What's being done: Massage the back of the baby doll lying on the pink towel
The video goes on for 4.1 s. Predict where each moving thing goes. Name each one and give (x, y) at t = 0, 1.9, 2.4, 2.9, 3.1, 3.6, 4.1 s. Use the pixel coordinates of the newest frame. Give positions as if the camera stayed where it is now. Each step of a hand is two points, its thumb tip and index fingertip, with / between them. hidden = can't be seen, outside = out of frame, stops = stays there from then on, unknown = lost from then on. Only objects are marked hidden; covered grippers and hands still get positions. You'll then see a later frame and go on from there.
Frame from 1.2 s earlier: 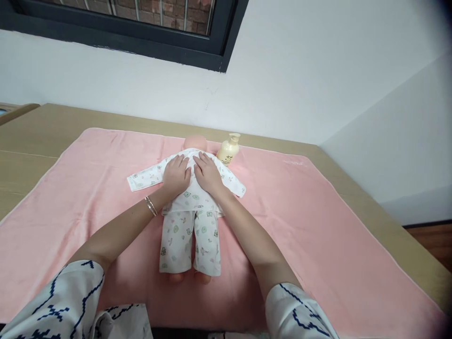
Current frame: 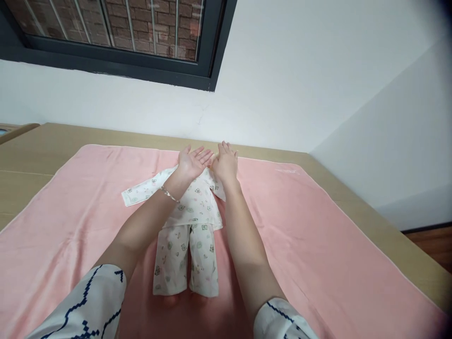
left hand: (192, 147)/(205, 148) (207, 193)/(217, 180) (150, 155)/(176, 144) (185, 191)/(211, 184) (138, 162)/(166, 145) (177, 163)/(183, 162) (179, 171)/(182, 166)
right hand: (219, 159)/(219, 144) (166, 205)/(180, 154) (127, 268)/(153, 198) (185, 228)/(193, 165) (147, 263)/(156, 192) (190, 176)/(182, 168) (188, 178)/(196, 168)

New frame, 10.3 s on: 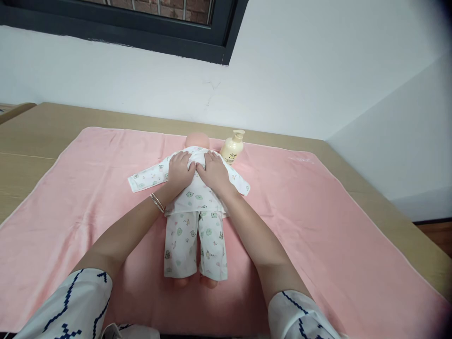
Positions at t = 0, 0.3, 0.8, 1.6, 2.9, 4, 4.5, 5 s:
right hand: (198, 163)/(205, 154) (198, 164)/(205, 157) (197, 165)/(200, 161) (198, 163)/(205, 160) (199, 162)/(203, 152) (200, 163)/(203, 152) (200, 163)/(204, 156) (200, 162)/(203, 164)

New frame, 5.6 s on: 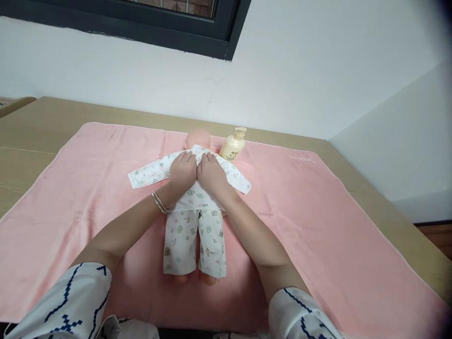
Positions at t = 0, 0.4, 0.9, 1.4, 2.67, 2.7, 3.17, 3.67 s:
left hand: (195, 162)/(197, 158) (194, 161)/(195, 151) (193, 160)/(192, 151) (192, 161)/(194, 162) (192, 159)/(193, 161) (192, 159)/(193, 160) (194, 159)/(194, 151) (191, 157)/(191, 147)

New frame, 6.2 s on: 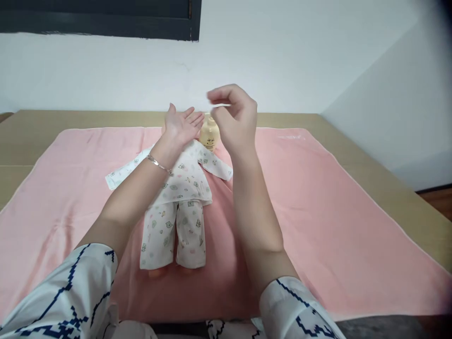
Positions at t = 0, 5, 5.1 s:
left hand: (174, 101)/(201, 107) (130, 140)/(165, 139) (118, 136)/(156, 135)
right hand: (222, 103)/(204, 106) (93, 198)/(95, 127) (69, 233)/(89, 153)

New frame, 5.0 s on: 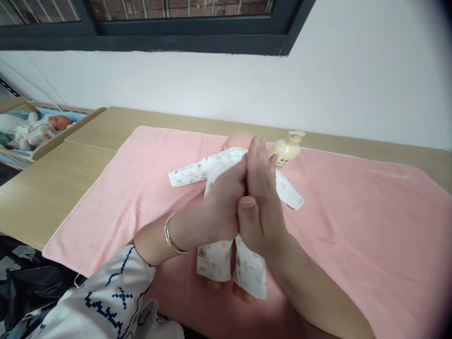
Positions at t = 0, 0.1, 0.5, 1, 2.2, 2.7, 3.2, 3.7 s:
left hand: (249, 149)/(282, 154) (233, 142)/(266, 147) (241, 158)/(261, 151) (234, 154)/(264, 162) (228, 147)/(234, 151) (233, 153)/(238, 154) (236, 160)/(234, 151) (233, 161)/(235, 159)
right hand: (241, 205)/(265, 139) (211, 231)/(244, 160) (207, 285)/(254, 189) (204, 245)/(231, 177) (236, 163)/(236, 153) (240, 162)/(239, 152) (242, 162)/(245, 151) (242, 165)/(243, 163)

